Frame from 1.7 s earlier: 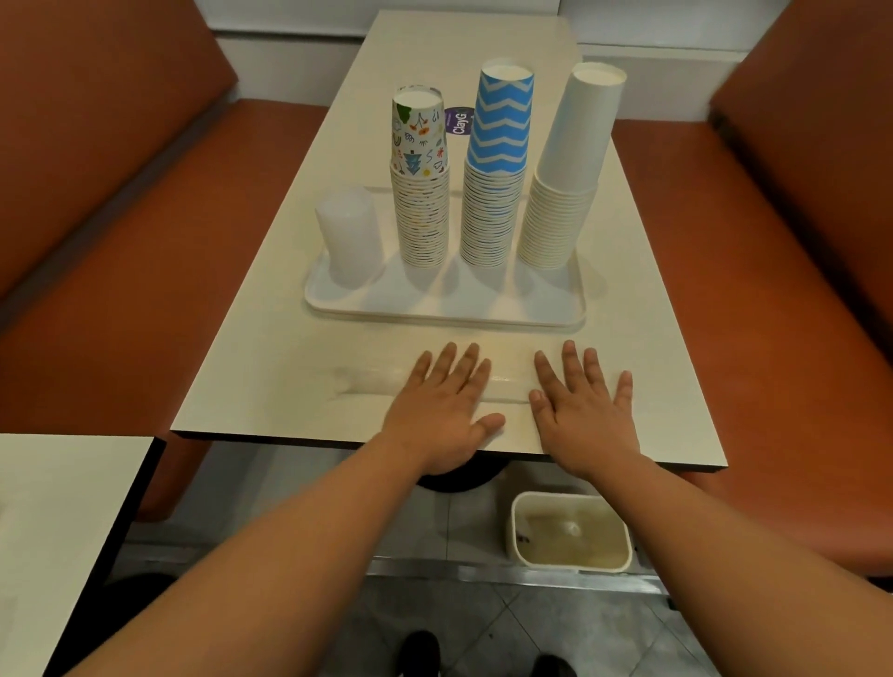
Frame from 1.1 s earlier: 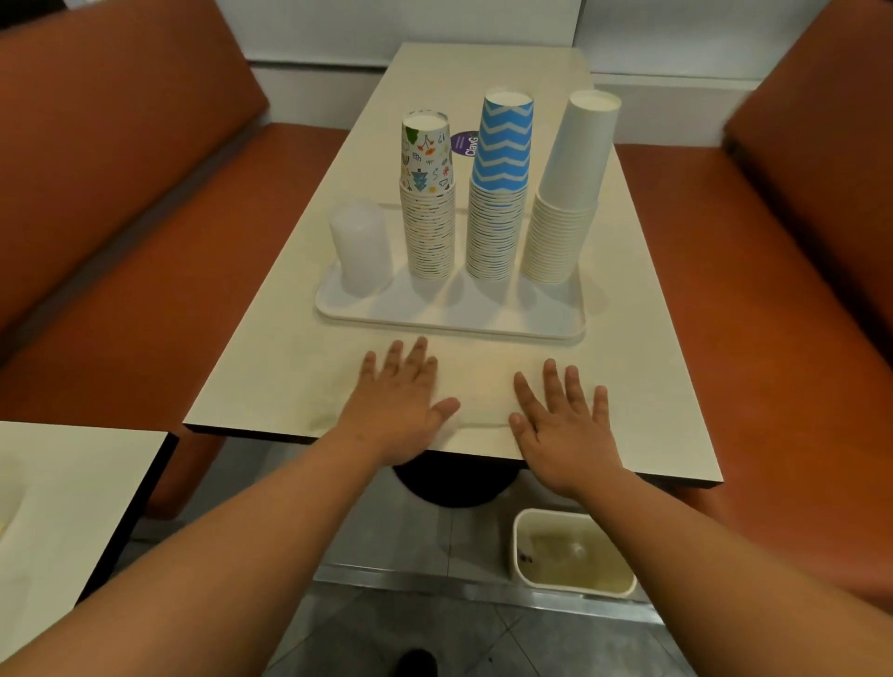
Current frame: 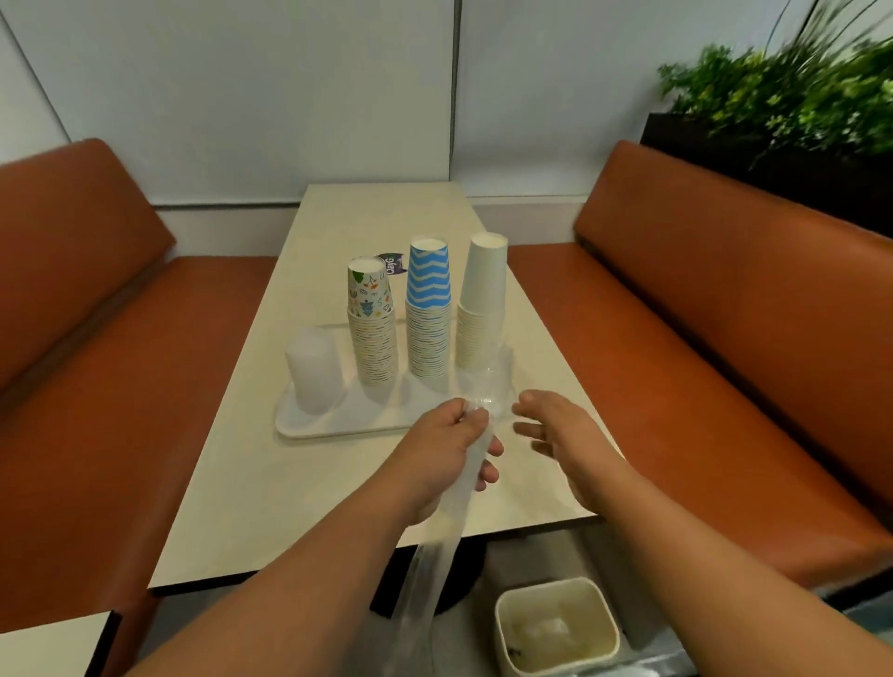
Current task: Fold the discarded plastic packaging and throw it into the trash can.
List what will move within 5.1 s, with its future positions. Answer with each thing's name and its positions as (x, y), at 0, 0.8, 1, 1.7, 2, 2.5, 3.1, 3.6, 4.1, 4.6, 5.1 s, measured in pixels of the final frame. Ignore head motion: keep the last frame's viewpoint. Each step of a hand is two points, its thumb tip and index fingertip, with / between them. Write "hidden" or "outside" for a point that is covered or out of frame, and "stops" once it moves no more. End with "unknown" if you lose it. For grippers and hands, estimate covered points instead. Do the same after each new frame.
long clear plastic sleeve: (444, 528) (637, 474) (725, 460) (765, 498) (703, 498) (692, 518) (741, 493) (752, 466) (729, 444) (736, 469) (728, 532)
left hand: (482, 408)/(494, 424) (621, 362)/(626, 345) (683, 346)/(679, 327) (695, 387)/(677, 357) (621, 377)/(632, 384) (646, 429)/(650, 422) (708, 405)/(703, 406) (733, 391)/(748, 393) (722, 429)/(693, 373) (726, 478)/(707, 462) (743, 531)/(709, 505)
right hand: (514, 398)/(511, 395) (612, 391)/(589, 398) (682, 401)/(656, 408) (693, 399)/(654, 404) (648, 421)/(631, 445) (700, 442)/(637, 436) (707, 444)/(697, 430) (719, 459)/(712, 473) (722, 428)/(699, 435) (739, 406)/(669, 448) (738, 543)/(683, 509)

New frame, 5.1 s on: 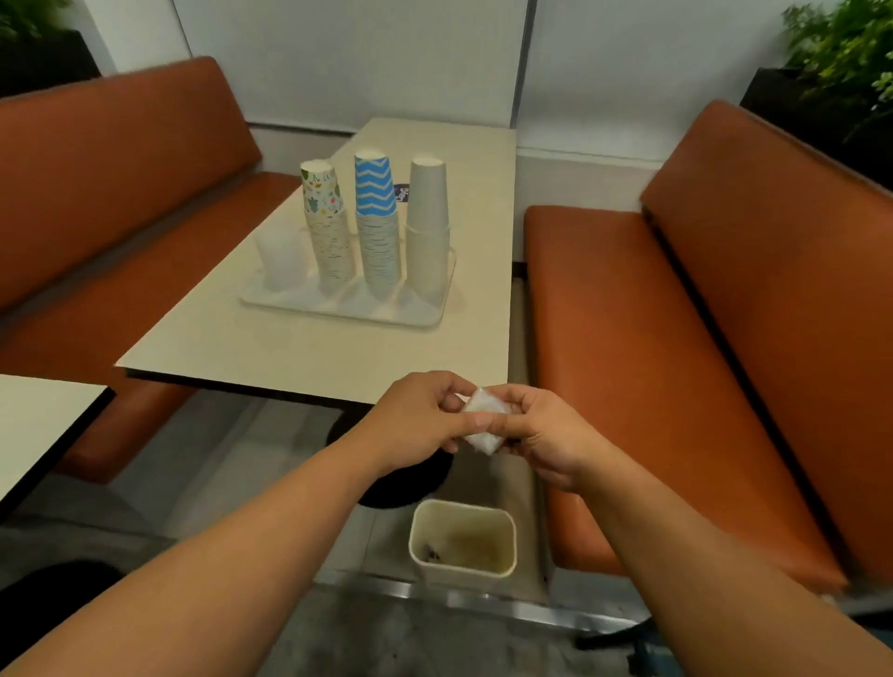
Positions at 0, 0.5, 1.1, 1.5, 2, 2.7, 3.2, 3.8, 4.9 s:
long clear plastic sleeve: (484, 420) (443, 589) (462, 539) hidden hidden hidden hidden hidden hidden
short clear plastic bag: hidden hidden hidden hidden hidden hidden outside outside (326, 358)
left hand: (491, 419)/(482, 398) (430, 598)/(435, 585) (453, 543)/(453, 537) (469, 550)/(469, 553) (425, 545)/(423, 549) outside outside outside (275, 368)/(289, 370)
right hand: (473, 423)/(468, 401) (483, 557)/(484, 568) (506, 549)/(519, 550) (520, 561)/(518, 561) (462, 529)/(470, 535) (5, 453)/(37, 453) outside outside (360, 389)/(356, 388)

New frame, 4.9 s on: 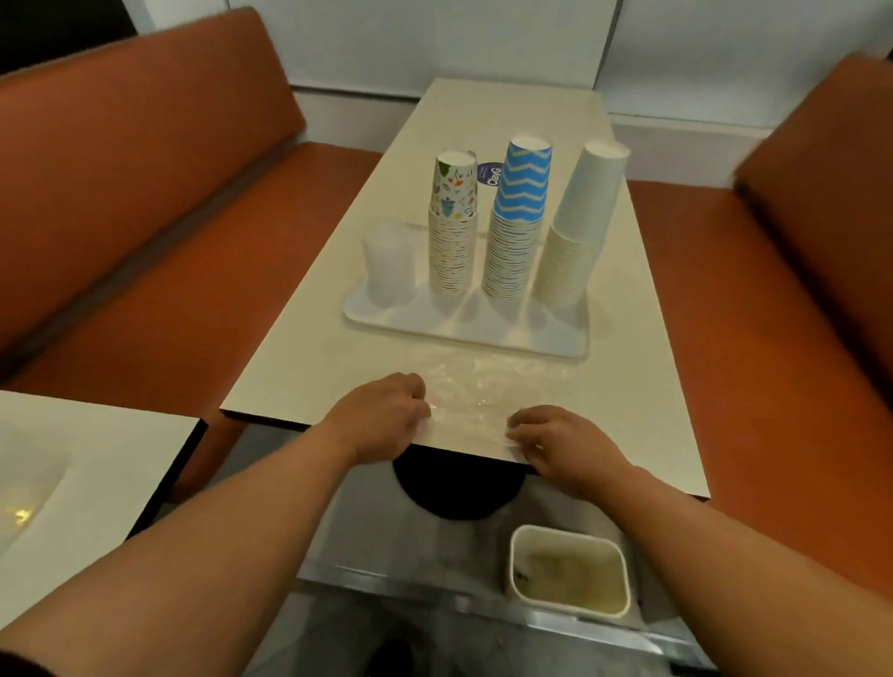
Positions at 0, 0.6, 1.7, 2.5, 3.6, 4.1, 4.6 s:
short clear plastic bag: (472, 403) (469, 393) (457, 388) (461, 388) (528, 401) (523, 387) (630, 398)
left hand: (412, 416)/(423, 414) (400, 395)/(410, 391) (418, 357)/(405, 351) (424, 395)/(410, 361) (543, 347)/(534, 351) (546, 355)/(546, 367) (638, 395)/(619, 368)
right hand: (521, 447)/(510, 442) (533, 426)/(520, 399) (488, 408)/(492, 372) (487, 412)/(510, 370) (555, 352)/(517, 351) (573, 341)/(560, 290) (660, 393)/(627, 372)

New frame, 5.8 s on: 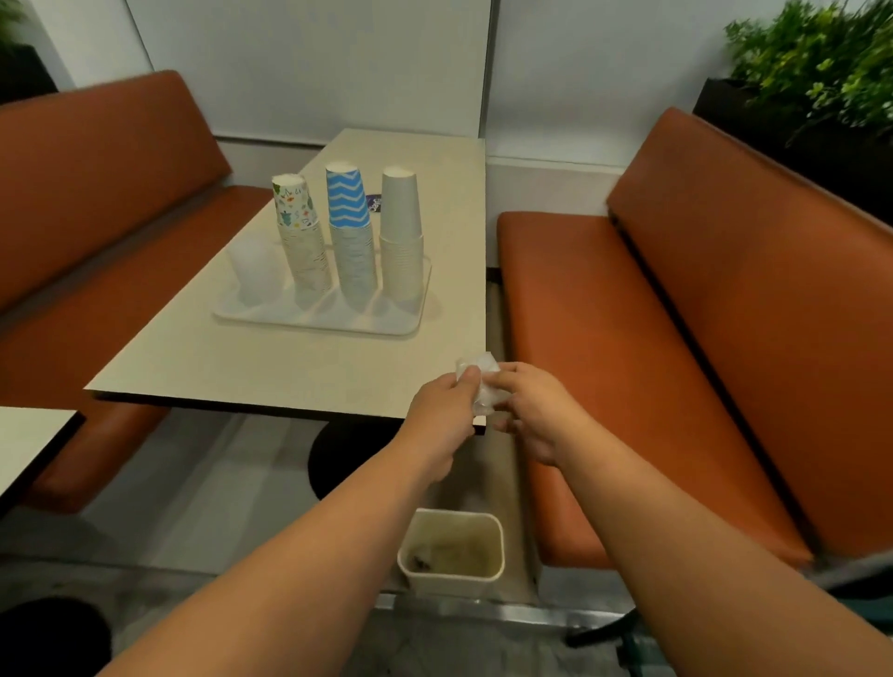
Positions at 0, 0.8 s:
short clear plastic bag: (483, 381) (423, 562)
left hand: (470, 369)/(487, 381) (410, 565)/(410, 556)
right hand: (483, 377)/(476, 378) (488, 551)/(485, 557)

